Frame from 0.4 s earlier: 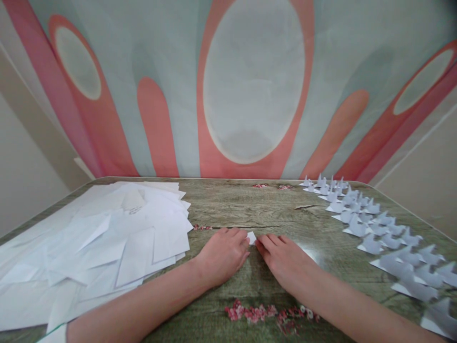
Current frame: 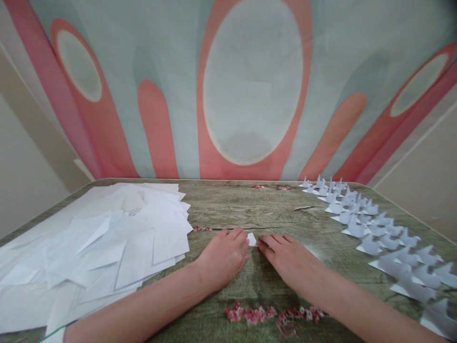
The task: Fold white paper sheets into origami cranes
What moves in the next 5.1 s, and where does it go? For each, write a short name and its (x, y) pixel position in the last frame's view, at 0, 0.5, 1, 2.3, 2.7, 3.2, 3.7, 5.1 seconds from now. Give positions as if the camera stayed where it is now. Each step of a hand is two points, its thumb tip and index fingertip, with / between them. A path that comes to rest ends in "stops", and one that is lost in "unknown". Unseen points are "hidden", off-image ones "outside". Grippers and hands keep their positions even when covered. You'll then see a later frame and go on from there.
left hand: (249, 256)/(250, 244) (249, 258)/(250, 244) (246, 264)/(248, 244) (248, 265)/(245, 257) (246, 250)/(248, 241) (245, 247)/(248, 243) (243, 245)/(246, 246) (244, 250)/(248, 245)
right hand: (271, 253)/(259, 246) (269, 255)/(254, 247) (269, 254)/(254, 245) (258, 237)/(246, 232) (259, 241)/(249, 242) (260, 255)/(252, 253) (256, 254)/(250, 256) (256, 245)/(254, 249)

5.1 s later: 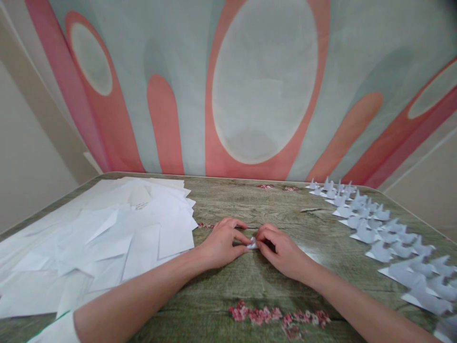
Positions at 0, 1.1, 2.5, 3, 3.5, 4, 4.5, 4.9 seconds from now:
left hand: (249, 249)/(254, 245) (252, 246)/(253, 245) (257, 274)/(257, 250) (257, 276)/(256, 251) (254, 274)/(254, 250) (252, 273)/(251, 247) (248, 265)/(245, 250) (245, 262)/(254, 248)
right hand: (261, 244)/(260, 249) (262, 244)/(260, 247) (263, 242)/(261, 244) (272, 249)/(254, 241) (270, 256)/(257, 248) stops

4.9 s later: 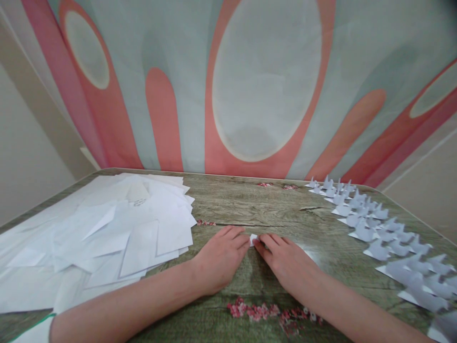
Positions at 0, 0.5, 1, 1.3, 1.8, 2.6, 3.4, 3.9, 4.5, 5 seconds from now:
small folded white paper: (253, 239) (253, 240) (252, 240) (252, 240) (254, 239) (261, 223) (260, 226) (259, 223) (260, 225) (260, 227)
left hand: (243, 259)/(253, 245) (244, 256)/(251, 244) (244, 256)/(251, 243) (245, 254)/(250, 245) (245, 250)/(250, 247) (262, 228)/(257, 233) (257, 220)/(256, 226) (256, 217)/(256, 223) (260, 220)/(257, 225) (260, 221)/(258, 226)
right hand: (268, 254)/(256, 245) (271, 251)/(261, 248) (266, 250)/(255, 242) (263, 248)/(256, 243) (256, 243)/(258, 237) (265, 228)/(262, 227) (262, 228)/(261, 234) (260, 233)/(262, 243) (267, 222)/(267, 228) (265, 224)/(266, 230)

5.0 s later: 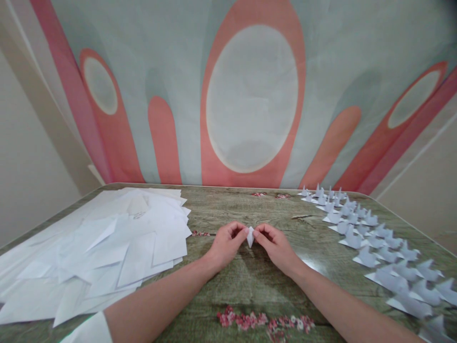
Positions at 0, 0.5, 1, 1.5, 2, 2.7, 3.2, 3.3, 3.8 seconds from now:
left hand: (250, 230)/(249, 235) (252, 236)/(251, 239) (251, 237)/(251, 241) (247, 229)/(247, 233) (250, 235)/(248, 237) (250, 232)/(247, 233) (246, 231)/(251, 224) stops
right hand: (255, 233)/(256, 239) (255, 237)/(257, 240) (255, 238)/(257, 243) (254, 235)/(252, 240) (251, 237)/(251, 244) (255, 231)/(254, 236) (256, 230)/(255, 229) (256, 230)/(255, 228) (256, 233)/(252, 226)

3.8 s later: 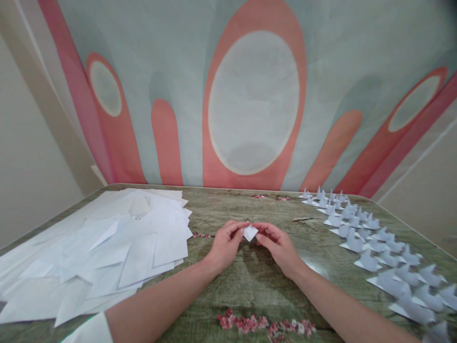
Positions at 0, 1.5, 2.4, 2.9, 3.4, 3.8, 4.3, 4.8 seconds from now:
small folded white paper: (250, 232) (251, 234) (249, 242) (247, 245) stops
left hand: (243, 230)/(251, 226) (250, 240)/(254, 226) (242, 239)/(251, 235) (243, 242)/(247, 242) (245, 242)/(247, 244) stops
right hand: (257, 236)/(253, 228) (258, 236)/(256, 234) (259, 242)/(251, 235) (254, 248)/(247, 239) (252, 249)/(247, 241) (252, 249)/(247, 241) (255, 245)/(245, 242) (254, 245)/(245, 243)

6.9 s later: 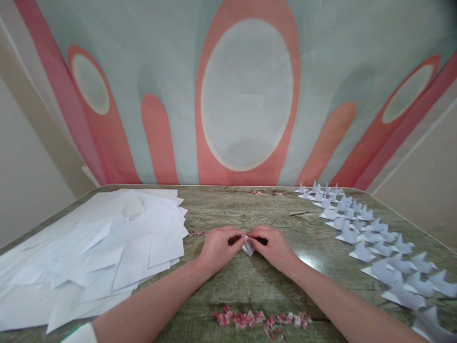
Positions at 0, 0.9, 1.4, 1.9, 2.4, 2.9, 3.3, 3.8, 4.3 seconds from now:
left hand: (246, 239)/(248, 238) (246, 238)/(248, 237) (245, 237)/(250, 237) (244, 237)/(249, 237) (246, 241)/(250, 241) (245, 243)/(249, 243) (244, 247)/(248, 245) (243, 250)/(248, 247) (243, 254)/(250, 245)
right hand: (250, 239)/(245, 241) (249, 240)/(245, 241) (250, 240)/(246, 241) (251, 240)/(246, 242) (250, 240)/(247, 243) (252, 242)/(248, 244) (252, 243)/(251, 246) (256, 244)/(249, 244) (259, 243)/(251, 241)

